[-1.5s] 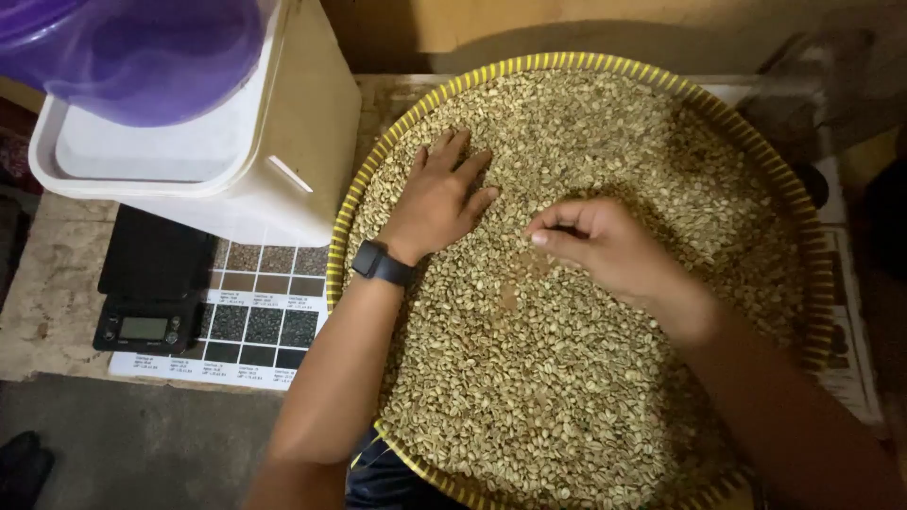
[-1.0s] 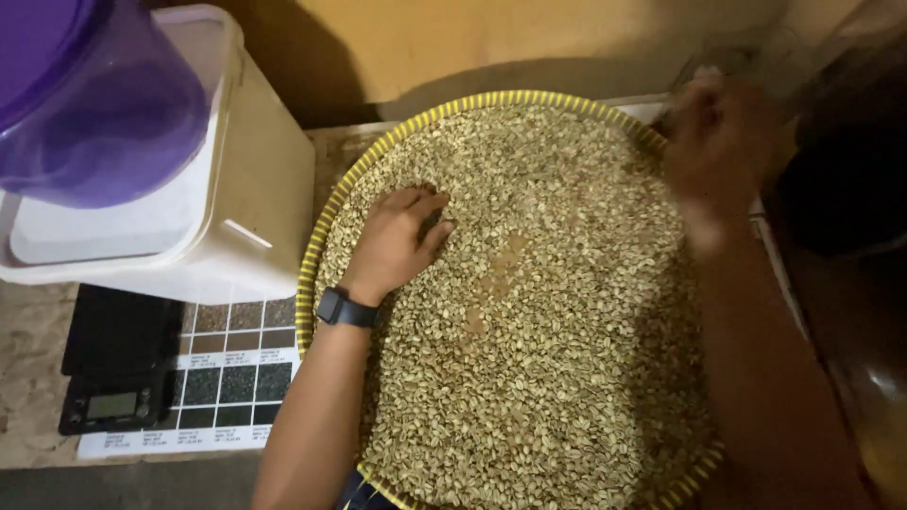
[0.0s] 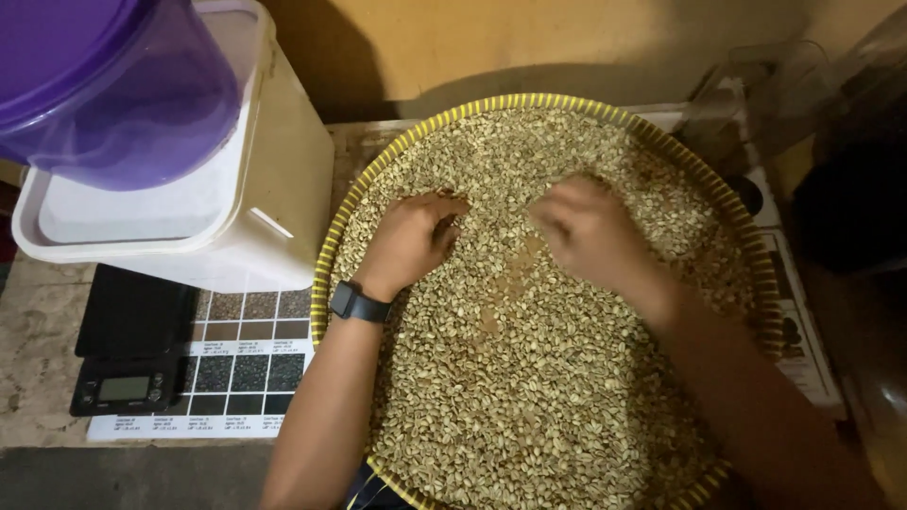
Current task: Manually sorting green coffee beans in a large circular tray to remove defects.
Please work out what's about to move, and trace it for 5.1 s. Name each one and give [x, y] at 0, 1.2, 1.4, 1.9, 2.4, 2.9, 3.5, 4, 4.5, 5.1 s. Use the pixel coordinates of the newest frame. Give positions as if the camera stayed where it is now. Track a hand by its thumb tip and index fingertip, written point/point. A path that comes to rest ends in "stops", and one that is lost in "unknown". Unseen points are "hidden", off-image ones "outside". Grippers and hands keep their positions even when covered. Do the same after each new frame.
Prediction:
green coffee bean: hidden [508, 240] [521, 239] [549, 205] [651, 135] hidden hidden hidden hidden hidden
green coffee bean: hidden hidden hidden hidden hidden hidden [446, 292] [437, 304] stops
left hand: [455, 235]/[469, 214] [490, 252]/[490, 238] [488, 248]/[489, 238] [485, 247]/[484, 238] [481, 246]/[481, 239] [447, 227]/[448, 215] [441, 301]/[449, 289] [429, 317]/[439, 302] stops
right hand: [545, 215]/[531, 217] [524, 243]/[527, 237] [536, 246]/[533, 238] [558, 209]/[550, 203] [655, 140]/[664, 130] [793, 115]/[794, 104] [739, 149]/[732, 109] [667, 157]/[661, 167] [663, 164]/[650, 162] [665, 163]/[652, 155]

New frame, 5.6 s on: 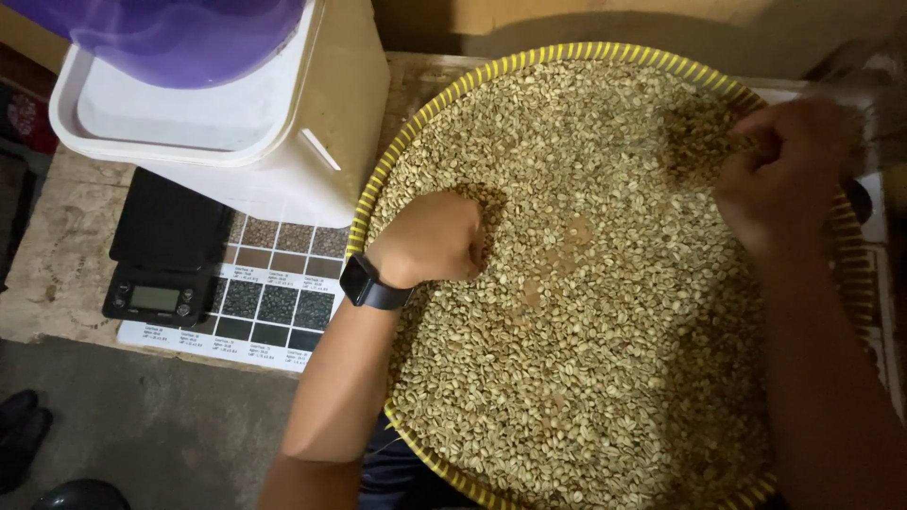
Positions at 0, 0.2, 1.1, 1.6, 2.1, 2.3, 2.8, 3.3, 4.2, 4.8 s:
green coffee bean: hidden hidden [540, 223] [680, 145] hidden hidden hidden hidden hidden hidden
green coffee bean: hidden hidden hidden hidden hidden hidden hidden [634, 154] [669, 126] [750, 98]
left hand: [470, 272]/[475, 266] [467, 272]/[464, 265] [537, 222]/[543, 221] [532, 210]/[540, 207] [497, 186]/[505, 176] [491, 183]/[500, 171] [495, 185]/[499, 163] [501, 195]/[505, 164] stops
right hand: [763, 159]/[745, 142] [755, 162]/[734, 143] [558, 234]/[551, 216] [684, 147]/[678, 145] outside outside [658, 170]/[651, 145] [638, 165]/[635, 146] [680, 134]/[670, 128] [758, 98]/[752, 104]

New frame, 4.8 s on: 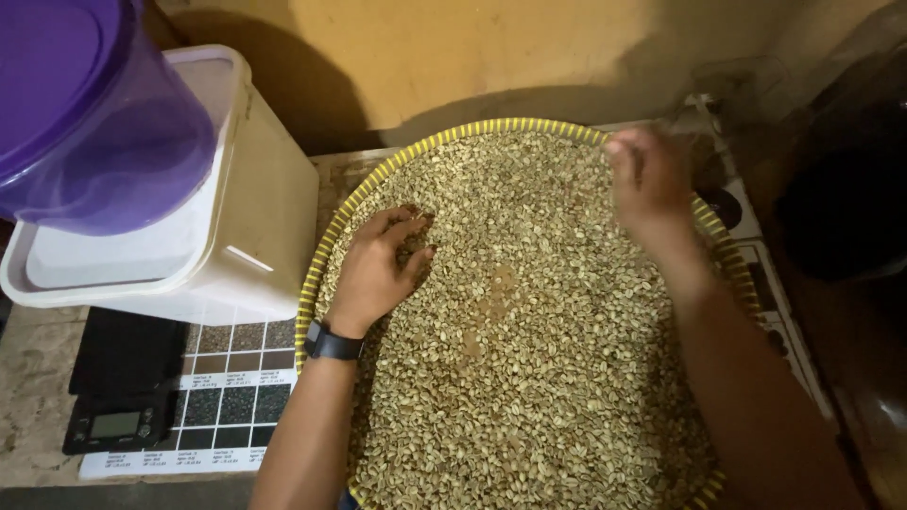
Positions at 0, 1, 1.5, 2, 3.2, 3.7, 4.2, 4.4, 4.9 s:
left hand: [430, 254]/[424, 226] [429, 256]/[426, 229] [431, 257]/[429, 230] [428, 256]/[426, 227] [563, 390]/[585, 342] [520, 311]/[536, 313] [422, 255]/[430, 240] [427, 259]/[429, 255] [424, 260]/[426, 249]
right hand: [612, 140]/[615, 144] [541, 198]/[530, 194] [538, 203]/[534, 199] [712, 122]/[724, 108] [581, 175]/[583, 175] [572, 199]/[571, 194] [501, 282]/[491, 278] [495, 310]/[488, 305] [502, 246]/[492, 242]

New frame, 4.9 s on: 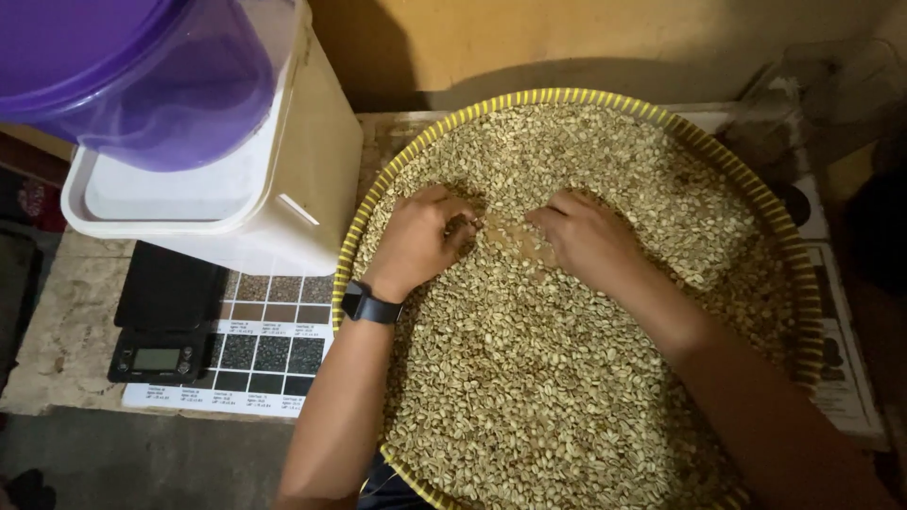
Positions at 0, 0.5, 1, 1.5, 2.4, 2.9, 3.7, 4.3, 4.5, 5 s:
green coffee bean: hidden hidden hidden hidden [524, 223] [670, 131] hidden hidden hidden hidden
left hand: [466, 231]/[469, 220] [477, 240]/[478, 231] [498, 260]/[503, 256] [498, 239]/[496, 242] [523, 227]/[536, 225] [532, 239]/[544, 226] [499, 233]/[509, 227] [517, 252]/[524, 247] [560, 259]/[568, 257] [595, 248]/[598, 241]
right hand: [546, 224]/[536, 219] [543, 227]/[544, 225] [549, 222]/[551, 220] [731, 127]/[756, 80] [539, 227]/[526, 216] [695, 130]/[672, 158] [652, 232]/[647, 227] [632, 261]/[623, 258] [628, 251]/[623, 253] [755, 121]/[758, 118]

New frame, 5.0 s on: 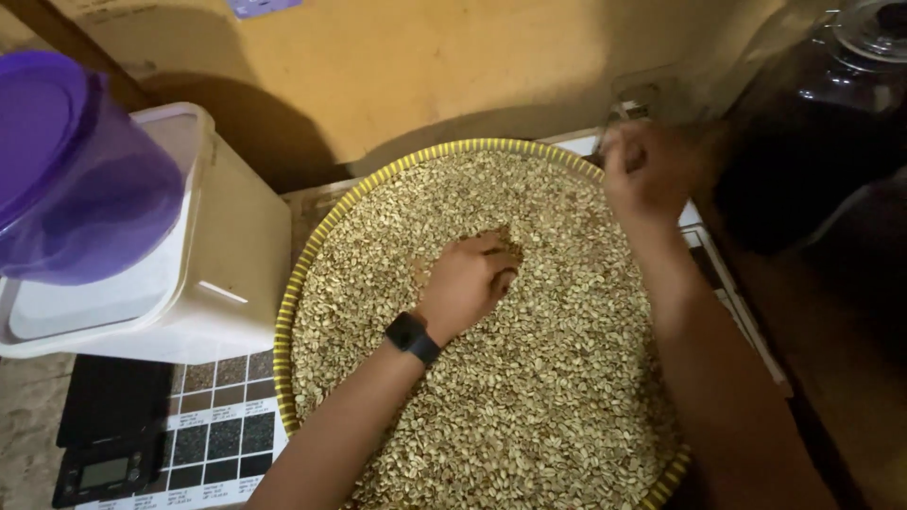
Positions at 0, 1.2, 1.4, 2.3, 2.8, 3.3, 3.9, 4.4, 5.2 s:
green coffee bean: hidden [499, 233] [499, 245] [648, 118] [647, 121] [646, 121] hidden hidden hidden
green coffee bean: hidden hidden hidden hidden hidden hidden hidden [490, 225] [597, 130]
left hand: [514, 275]/[516, 267] [501, 245]/[493, 239] [502, 252]/[493, 245] [548, 296]/[554, 287] [560, 302]/[563, 290] [559, 299]/[558, 290] [536, 265]/[530, 264] [486, 230]/[478, 226] [472, 221]/[480, 217]
right hand: [615, 144]/[615, 141] [507, 227]/[505, 244] [508, 244]/[504, 249] [656, 124]/[668, 132] [654, 123]/[662, 129] [654, 123]/[657, 133] [540, 179]/[541, 179] [500, 217]/[494, 224] [597, 137]/[596, 139]

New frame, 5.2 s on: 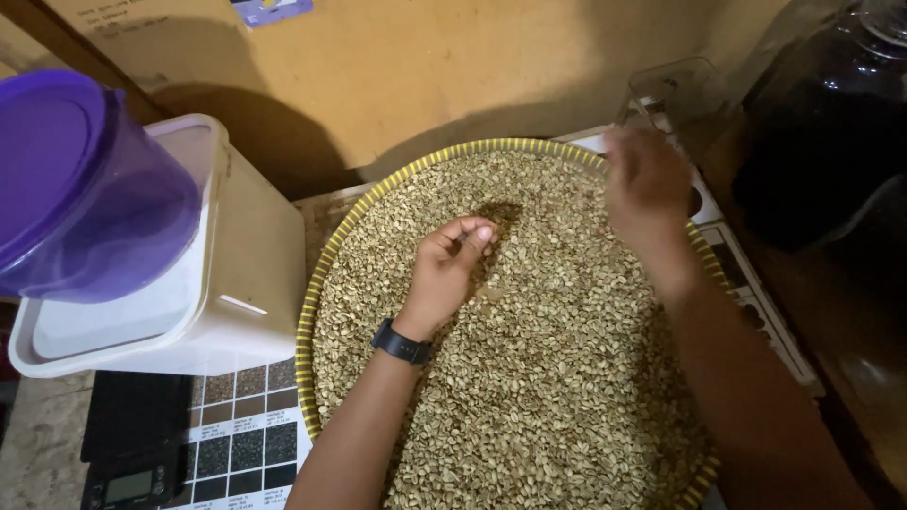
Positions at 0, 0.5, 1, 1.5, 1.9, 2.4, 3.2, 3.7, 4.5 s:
green coffee bean: [492, 229] [505, 237] [482, 238] [512, 230] hidden hidden hidden hidden hidden
green coffee bean: hidden hidden hidden hidden hidden [427, 292] [452, 307] [482, 261] [667, 123]
left hand: [486, 232]/[493, 227] [500, 244]/[509, 241] [486, 235]/[484, 228] [487, 254]/[487, 240] [408, 276]/[414, 269] [425, 297]/[427, 289] [436, 309]/[454, 310] [474, 267]/[486, 266] [442, 256]/[443, 255]
right hand: [610, 142]/[608, 143] [682, 126]/[683, 122] [493, 243]/[484, 230] [519, 220]/[512, 221] [688, 130]/[701, 126] [691, 132]/[699, 128] [571, 196]/[570, 189] [499, 262]/[489, 257] [666, 129]/[669, 124]

